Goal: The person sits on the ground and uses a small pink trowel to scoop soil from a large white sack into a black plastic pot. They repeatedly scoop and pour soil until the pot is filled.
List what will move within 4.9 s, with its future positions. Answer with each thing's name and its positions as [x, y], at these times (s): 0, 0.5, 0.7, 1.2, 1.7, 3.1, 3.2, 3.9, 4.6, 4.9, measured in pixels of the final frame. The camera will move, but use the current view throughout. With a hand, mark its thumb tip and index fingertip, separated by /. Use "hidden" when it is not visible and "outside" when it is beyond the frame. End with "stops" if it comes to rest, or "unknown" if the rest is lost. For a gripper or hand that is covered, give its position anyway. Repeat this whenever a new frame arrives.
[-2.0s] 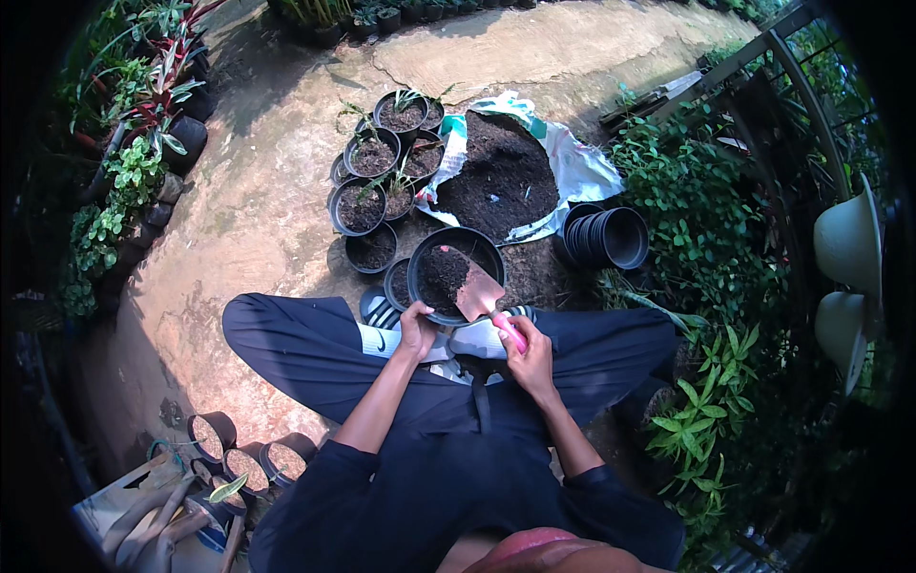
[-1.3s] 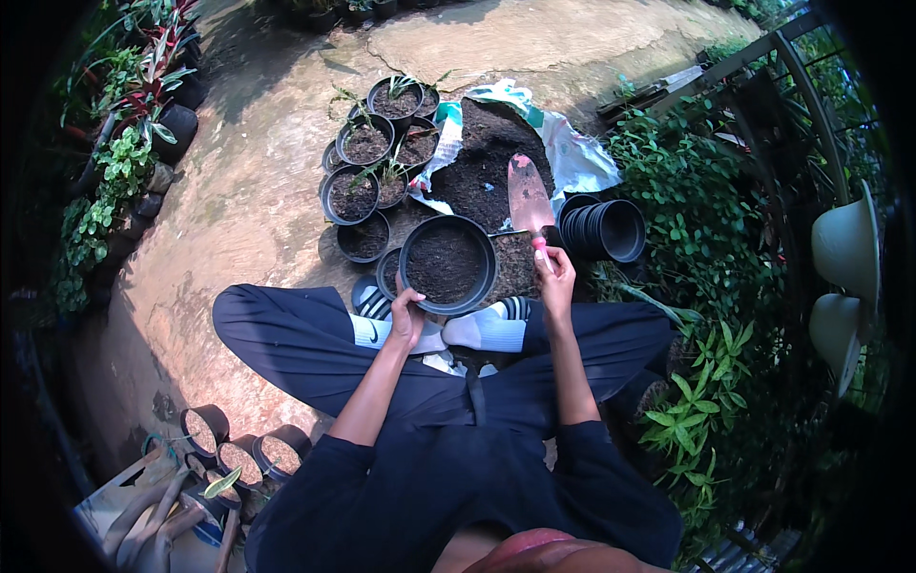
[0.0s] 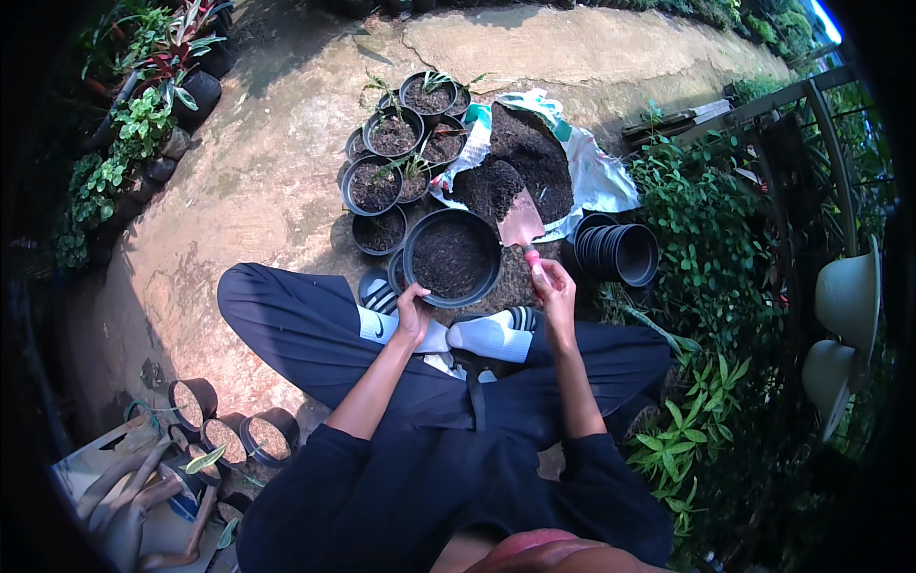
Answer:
small pink trowel: [521, 225] [473, 296] [474, 296] [480, 284] [524, 214] [511, 225] [507, 231] [503, 269] [539, 226] [493, 239]
left hand: [423, 290]/[432, 273] [424, 291]/[434, 277] [425, 291]/[434, 276] [422, 288]/[431, 272] [416, 285]/[427, 272] [422, 288]/[426, 272] [421, 288]/[426, 271] [419, 289]/[425, 273] [411, 285]/[429, 271] [413, 284]/[413, 266]
right hand: [531, 270]/[529, 266] [488, 338]/[491, 332] [491, 339]/[495, 334] [501, 324]/[508, 312] [526, 249]/[527, 251] [523, 269]/[521, 268] [522, 276]/[519, 274] [520, 310]/[525, 304] [544, 269]/[547, 269] [501, 257]/[501, 264]

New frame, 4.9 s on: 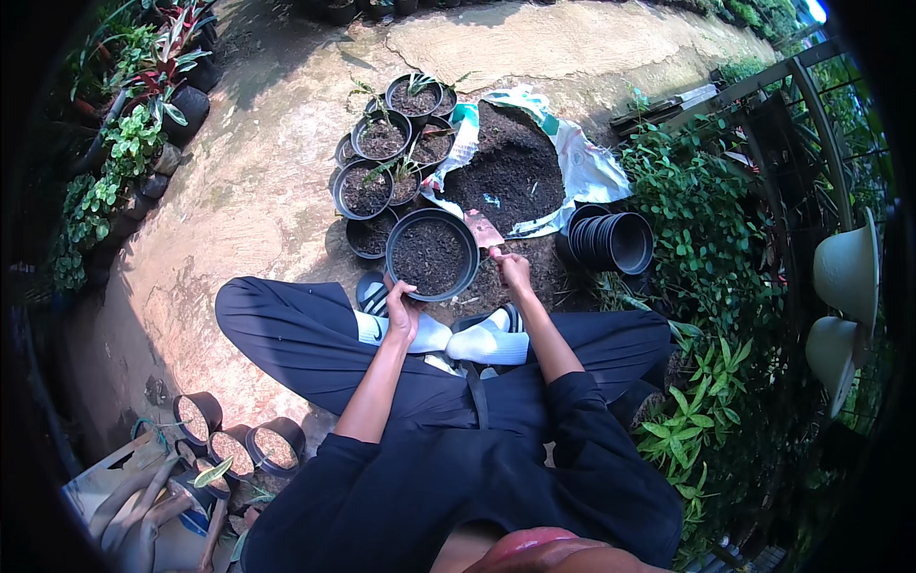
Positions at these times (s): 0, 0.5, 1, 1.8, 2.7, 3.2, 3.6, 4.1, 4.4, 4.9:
small pink trowel: [487, 236] [474, 206] [495, 202] [469, 264] [509, 231] [497, 207] [502, 201] [496, 213] [480, 241] [498, 247]
right hand: [496, 254]/[496, 260] [478, 217]/[478, 230] [510, 232]/[508, 235] [492, 303]/[497, 296] [513, 249]/[514, 255] [498, 222]/[503, 236] [504, 218]/[507, 224] [515, 252]/[514, 249] [506, 283]/[507, 278] [521, 285]/[525, 276]

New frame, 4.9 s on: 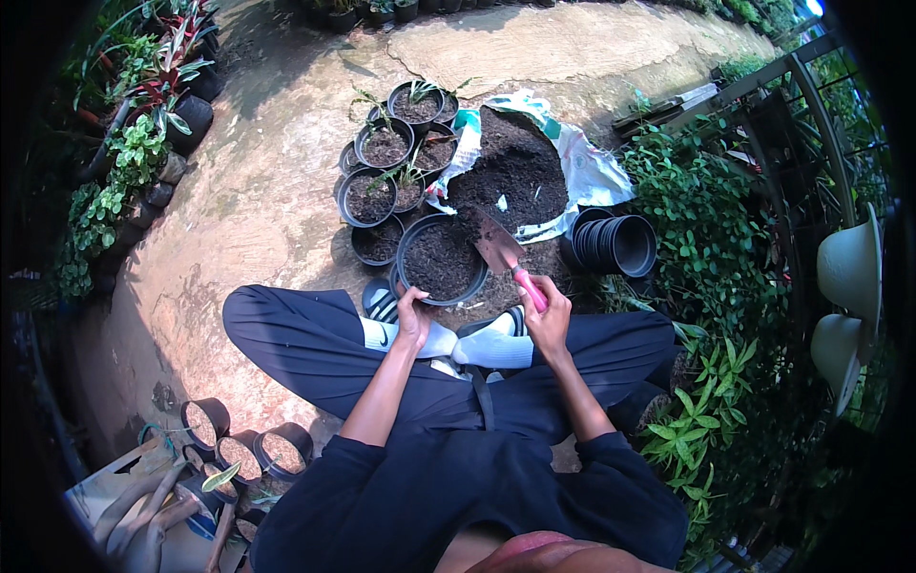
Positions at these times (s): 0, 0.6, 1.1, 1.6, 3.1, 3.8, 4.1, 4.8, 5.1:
small pink trowel: [502, 252] [508, 231] [494, 208] [505, 210] [485, 293] [526, 214] [555, 218] [520, 206] [525, 208]
right hand: [525, 289]/[530, 281] [521, 257]/[520, 260] [497, 225]/[498, 231] [518, 241]/[516, 242] [518, 327]/[518, 318] [538, 251]/[539, 249] [541, 240]/[553, 239] [510, 225]/[516, 224] [518, 235]/[524, 232]

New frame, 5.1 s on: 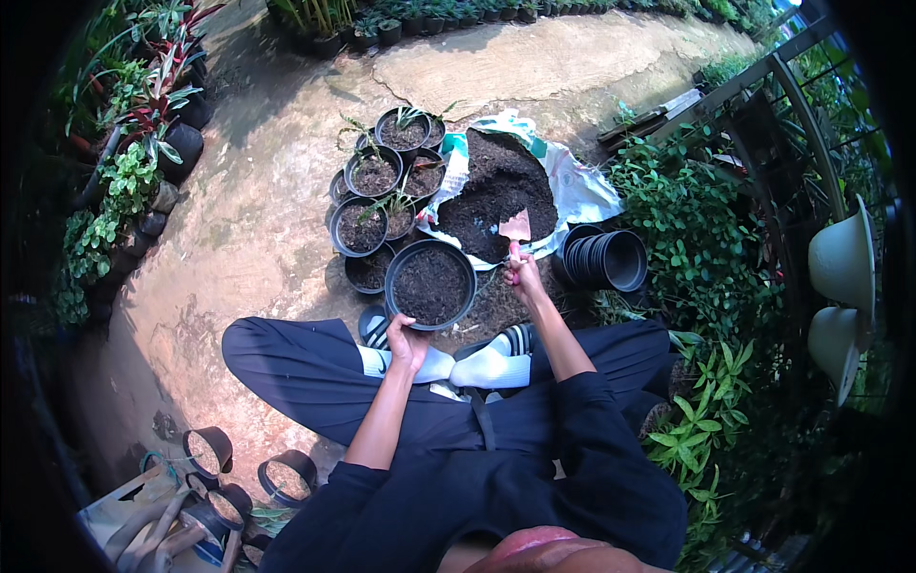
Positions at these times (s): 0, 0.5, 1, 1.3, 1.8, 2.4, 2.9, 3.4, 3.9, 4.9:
small pink trowel: [515, 229] [499, 267] [458, 302] [474, 295] [481, 283] [482, 302] [528, 242] [515, 258] [530, 247] [532, 238]
black plastic pot: [431, 284] [431, 284] [437, 287] [437, 287] [439, 290] [440, 291] [429, 291] [465, 303] [496, 281] [480, 287]
left hand: [408, 319]/[418, 298] [411, 319]/[420, 300] [413, 321]/[422, 303] [415, 322]/[411, 302] [415, 322]/[411, 300] [415, 321]/[407, 302] [403, 324]/[408, 305] [433, 332]/[434, 317] [468, 300]/[475, 291] [438, 290]/[443, 279]
right hand: [510, 256]/[515, 253] [516, 311]/[516, 307] [478, 340]/[483, 333] [494, 333]/[501, 324] [507, 326]/[513, 313] [512, 336]/[518, 325] [534, 274]/[532, 279] [520, 280]/[518, 285] [536, 275]/[530, 280] [527, 268]/[536, 265]

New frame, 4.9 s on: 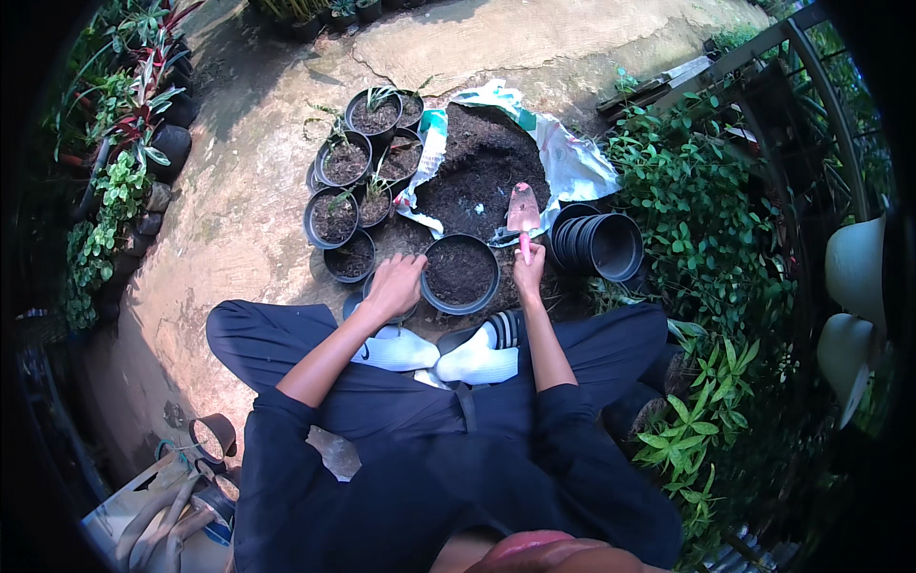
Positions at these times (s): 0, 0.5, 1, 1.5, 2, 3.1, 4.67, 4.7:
small pink trowel: [522, 216] [541, 221] [528, 194] [509, 204] [495, 194] [484, 293] [472, 291] [472, 291]
left hand: [416, 277]/[421, 265] [391, 284]/[393, 279] [395, 278]/[398, 266] [409, 314]/[401, 268] [403, 321]/[397, 273] [425, 280]/[421, 255] [420, 269]/[419, 256] [419, 269]/[419, 255]
right hand: [518, 249]/[527, 245] [525, 246]/[542, 240] [524, 227]/[534, 220] [501, 231]/[513, 225] [497, 202]/[497, 212] [502, 318]/[497, 316] [488, 314]/[492, 320] [487, 314]/[491, 321]

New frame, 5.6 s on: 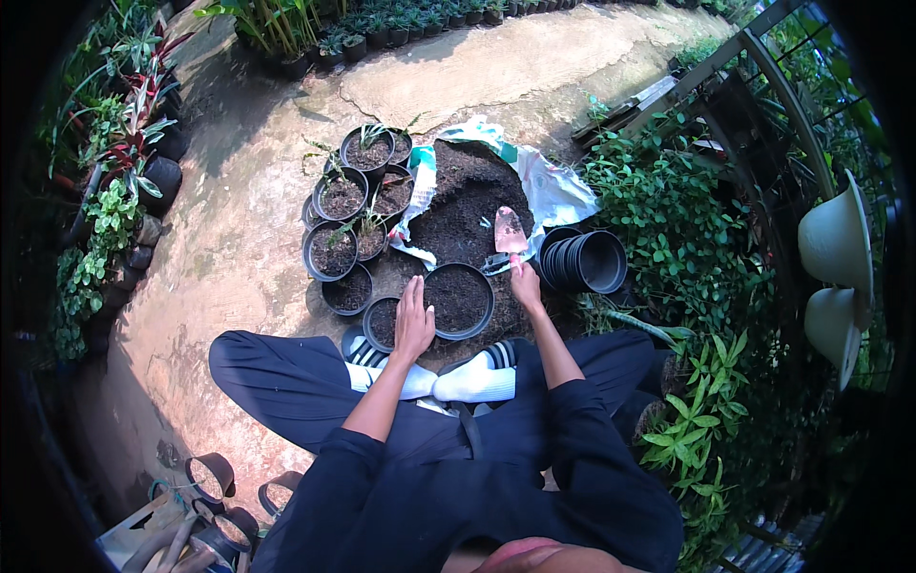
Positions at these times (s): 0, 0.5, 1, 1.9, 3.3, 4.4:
small pink trowel: [510, 238] [489, 227] [504, 269] [505, 309] [491, 243] [507, 289]
right hand: [513, 262]/[516, 268] [493, 244]/[494, 250] [518, 298]/[519, 304] [524, 338]/[529, 334] [497, 267]/[500, 265] [528, 319]/[528, 315]

